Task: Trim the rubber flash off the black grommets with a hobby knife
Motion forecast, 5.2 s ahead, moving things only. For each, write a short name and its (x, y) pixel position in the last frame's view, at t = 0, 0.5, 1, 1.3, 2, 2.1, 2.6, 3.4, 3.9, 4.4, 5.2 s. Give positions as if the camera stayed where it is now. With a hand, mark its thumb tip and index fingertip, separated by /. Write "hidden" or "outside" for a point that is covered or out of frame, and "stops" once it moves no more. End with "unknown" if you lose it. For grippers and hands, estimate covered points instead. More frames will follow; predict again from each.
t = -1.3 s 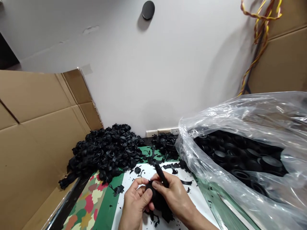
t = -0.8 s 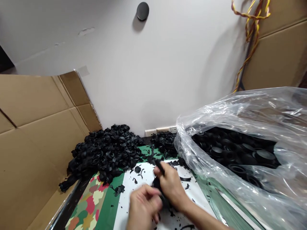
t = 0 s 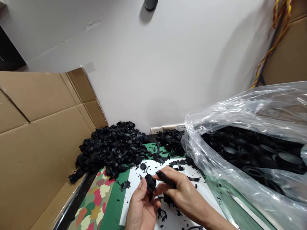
black hobby knife: (166, 179) (170, 181) (159, 184) (176, 148) (170, 175) (170, 177) (171, 181) (170, 182) (169, 183) (170, 184) (168, 182)
black ribbed rubber grommet: (151, 183) (156, 187) (153, 189) (164, 218) (139, 190) (139, 190) (144, 190) (146, 192) (151, 192) (156, 195) (155, 194)
left hand: (145, 179)/(149, 179) (157, 182)/(153, 181) (159, 187)/(151, 191) (167, 211)/(159, 210) (136, 184)/(141, 185) (133, 182)/(143, 183) (139, 180)/(148, 186) (141, 184)/(149, 182) (155, 196)/(152, 185) (160, 203)/(156, 186) (156, 196)/(153, 187)
right hand: (160, 183)/(156, 183) (161, 184)/(159, 185) (162, 188)/(160, 191) (169, 150)/(168, 156) (161, 178)/(165, 185) (161, 180)/(166, 188) (161, 183)/(165, 191) (160, 185)/(164, 194) (157, 190)/(161, 198) (158, 192)/(161, 194) (157, 189)/(163, 196)

